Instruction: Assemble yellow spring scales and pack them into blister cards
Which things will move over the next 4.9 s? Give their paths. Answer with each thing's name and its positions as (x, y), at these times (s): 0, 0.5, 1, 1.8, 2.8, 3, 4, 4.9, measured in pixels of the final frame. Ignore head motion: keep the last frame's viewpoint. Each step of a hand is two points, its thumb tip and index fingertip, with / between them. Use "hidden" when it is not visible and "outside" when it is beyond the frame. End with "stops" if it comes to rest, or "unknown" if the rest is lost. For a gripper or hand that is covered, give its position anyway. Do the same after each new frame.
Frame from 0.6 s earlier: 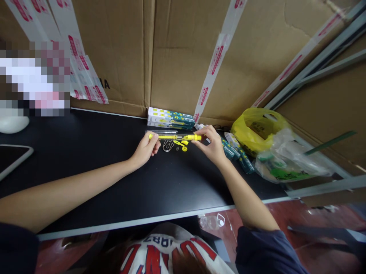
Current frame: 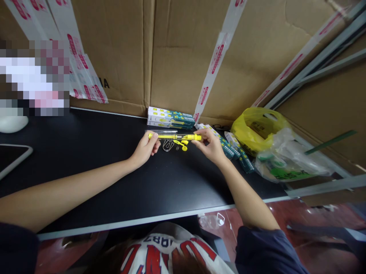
yellow spring scale: (175, 137) (175, 137) (175, 137) (175, 137) (175, 138) (175, 138) (179, 140) (162, 154)
left hand: (158, 134)/(156, 139) (159, 133)/(157, 140) (158, 133)/(156, 140) (158, 133)/(156, 140) (158, 133)/(156, 140) (158, 133)/(156, 140) (167, 142)/(163, 148) (168, 142)/(171, 143)
right hand: (193, 141)/(194, 134) (192, 140)/(195, 134) (192, 142)/(194, 135) (192, 142)/(194, 135) (191, 143)/(194, 137) (191, 143)/(194, 137) (196, 137)/(196, 132) (184, 145)/(180, 136)

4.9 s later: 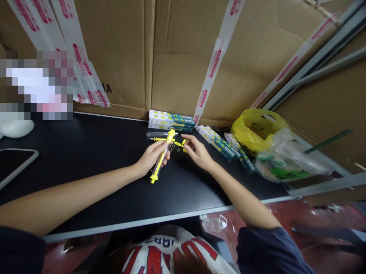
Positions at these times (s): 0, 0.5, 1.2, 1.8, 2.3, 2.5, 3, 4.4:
yellow spring scale: (163, 155) (160, 154) (160, 153) (160, 157) (161, 160) stops
metal hanging ring: hidden hidden (172, 144) (178, 147) (186, 141) (182, 138) (180, 148) (180, 145)
left hand: (169, 144)/(172, 145) (164, 142)/(165, 142) (165, 142)/(166, 142) (169, 145)/(168, 147) (171, 148)/(168, 149) (172, 148)/(169, 150) stops
right hand: (184, 146)/(181, 137) (170, 152)/(172, 151) (175, 141)/(177, 142) (181, 143)/(185, 147) (189, 139)/(191, 144) (187, 138)/(191, 143) (179, 148)/(189, 149) (181, 146)/(188, 149)

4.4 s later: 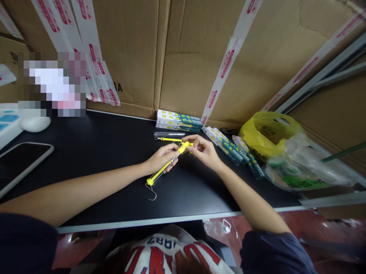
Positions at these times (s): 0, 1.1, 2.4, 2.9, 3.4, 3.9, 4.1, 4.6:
left hand: (181, 152)/(179, 153) (183, 155)/(179, 157) (182, 147)/(181, 158) (181, 146)/(181, 161) (180, 145)/(182, 160) (180, 151)/(183, 160) (183, 154)/(184, 158) (185, 154)/(183, 160)
right hand: (189, 148)/(196, 151) (190, 144)/(192, 152) (182, 153)/(188, 152) (182, 155)/(189, 153) (183, 153)/(189, 153) (185, 154)/(183, 149) stops

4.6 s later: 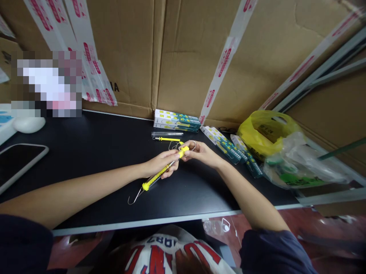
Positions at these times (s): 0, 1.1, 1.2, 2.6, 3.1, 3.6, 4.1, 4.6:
yellow spring scale: (166, 167) (165, 169) (165, 168) (195, 145) (200, 145) (197, 148) stops
metal hanging ring: (191, 147) (187, 156) hidden hidden hidden hidden hidden hidden
left hand: (183, 154)/(180, 160) (183, 154)/(183, 162) (182, 153)/(182, 160) (189, 172)/(187, 165) (184, 184)/(186, 182) (185, 186)/(184, 188) (186, 184)/(185, 186) (185, 179)/(190, 168)
right hand: (185, 153)/(181, 150) (185, 147)/(182, 148) (185, 147)/(183, 146) (204, 128)/(196, 130) (213, 124)/(204, 127) (210, 126)/(200, 128) stops

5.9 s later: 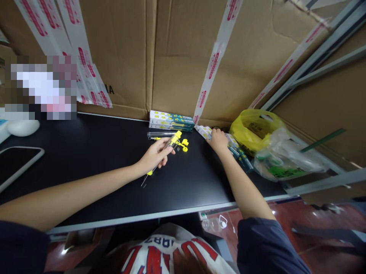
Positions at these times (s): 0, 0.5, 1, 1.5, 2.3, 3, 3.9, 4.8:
yellow spring scale: (165, 151) (154, 143) (150, 137) (152, 141) (149, 142) (161, 157) (159, 154) (154, 162)
long white and teal packaging box: (214, 142) (219, 139) (183, 148) (181, 144) (179, 147) (195, 159) (204, 151) (198, 154)
left hand: (174, 147)/(174, 141) (164, 143)/(165, 135) (157, 141)/(154, 140) (160, 148)/(162, 136) (162, 150)/(163, 142) (172, 167)/(164, 161) (166, 156)/(160, 151) (168, 163)/(163, 153)
right hand: (207, 139)/(213, 133) (211, 136)/(216, 131) (181, 153)/(178, 145) (186, 151)/(184, 141) (184, 155)/(182, 144) (170, 169)/(169, 155) (181, 152)/(178, 143) (172, 162)/(166, 157)

